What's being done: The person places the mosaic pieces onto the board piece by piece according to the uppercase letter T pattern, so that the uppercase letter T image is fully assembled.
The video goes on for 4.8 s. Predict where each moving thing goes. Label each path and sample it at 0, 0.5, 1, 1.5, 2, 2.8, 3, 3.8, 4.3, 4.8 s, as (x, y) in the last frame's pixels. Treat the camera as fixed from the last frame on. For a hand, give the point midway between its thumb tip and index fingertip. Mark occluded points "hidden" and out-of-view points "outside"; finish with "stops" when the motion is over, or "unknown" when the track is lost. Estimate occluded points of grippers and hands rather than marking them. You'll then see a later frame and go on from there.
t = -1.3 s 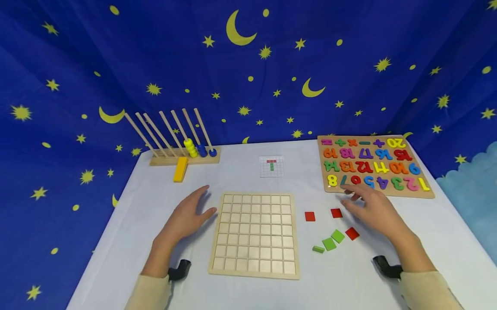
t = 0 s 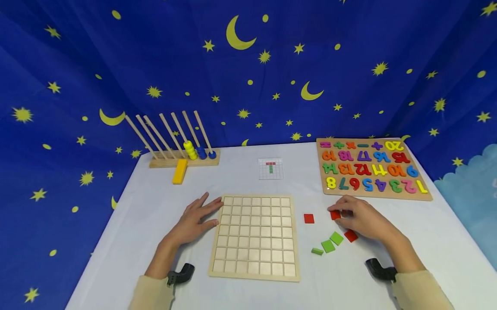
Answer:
red square mosaic tile: (335, 214) (334, 213) (329, 212) (322, 211) (315, 212) (302, 209) (299, 209) (283, 210) (276, 209) (269, 209)
right hand: (331, 217) (329, 216) (324, 216) (318, 213) (311, 215) (298, 212) (295, 212) (279, 212) (271, 211) (264, 212)

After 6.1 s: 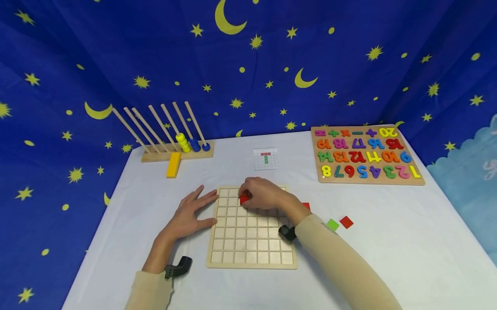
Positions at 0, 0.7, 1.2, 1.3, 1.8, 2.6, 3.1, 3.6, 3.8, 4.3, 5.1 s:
right hand: (239, 202) (238, 202) (249, 198) (252, 197) (267, 194) (290, 201) (298, 209) (302, 208) stops

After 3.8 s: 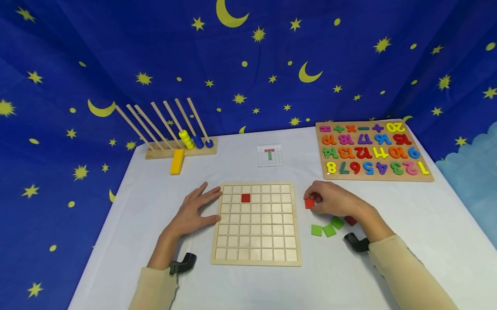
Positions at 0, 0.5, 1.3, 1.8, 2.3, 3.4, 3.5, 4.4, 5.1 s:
red square mosaic tile: (310, 203) (310, 204) (310, 203) (302, 198) (291, 191) (270, 193) (268, 193) (256, 197) (255, 198)
right hand: (307, 206) (307, 207) (307, 207) (299, 202) (288, 195) (266, 196) (264, 196) (253, 199) (258, 199)

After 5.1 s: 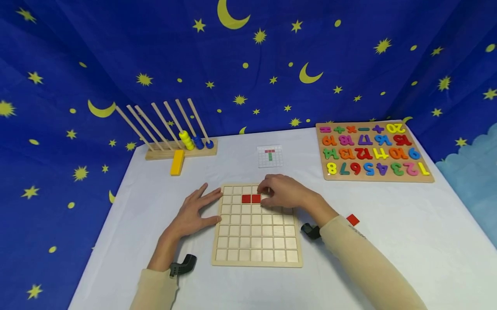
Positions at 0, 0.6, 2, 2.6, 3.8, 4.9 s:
right hand: (258, 199) (275, 196) (303, 203) (322, 203) (349, 221) (348, 221)

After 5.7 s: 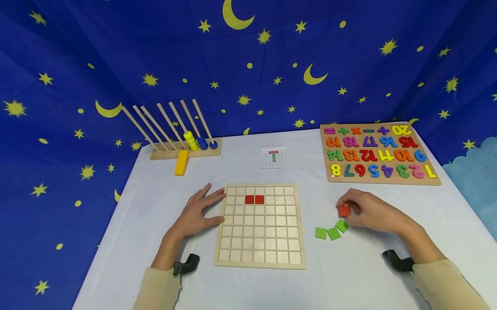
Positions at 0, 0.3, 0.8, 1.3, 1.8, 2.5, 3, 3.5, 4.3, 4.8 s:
red square mosaic tile: (344, 211) (339, 208) (330, 206) (316, 204) (305, 201) (293, 200) (281, 199) (272, 199) stops
right hand: (340, 214) (335, 212) (326, 210) (314, 207) (302, 205) (291, 204) (279, 202) (268, 201) (266, 201) (274, 197)

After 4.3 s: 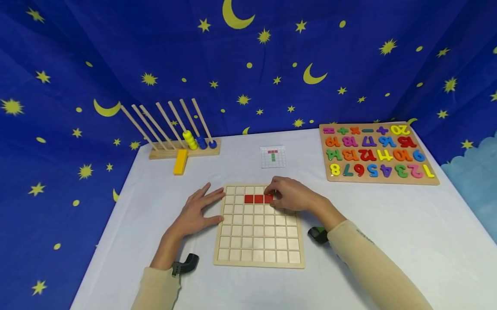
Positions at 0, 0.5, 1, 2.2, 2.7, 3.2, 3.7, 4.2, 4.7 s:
right hand: (265, 200) (273, 197) (289, 203) (316, 236) (319, 235) (317, 231) stops

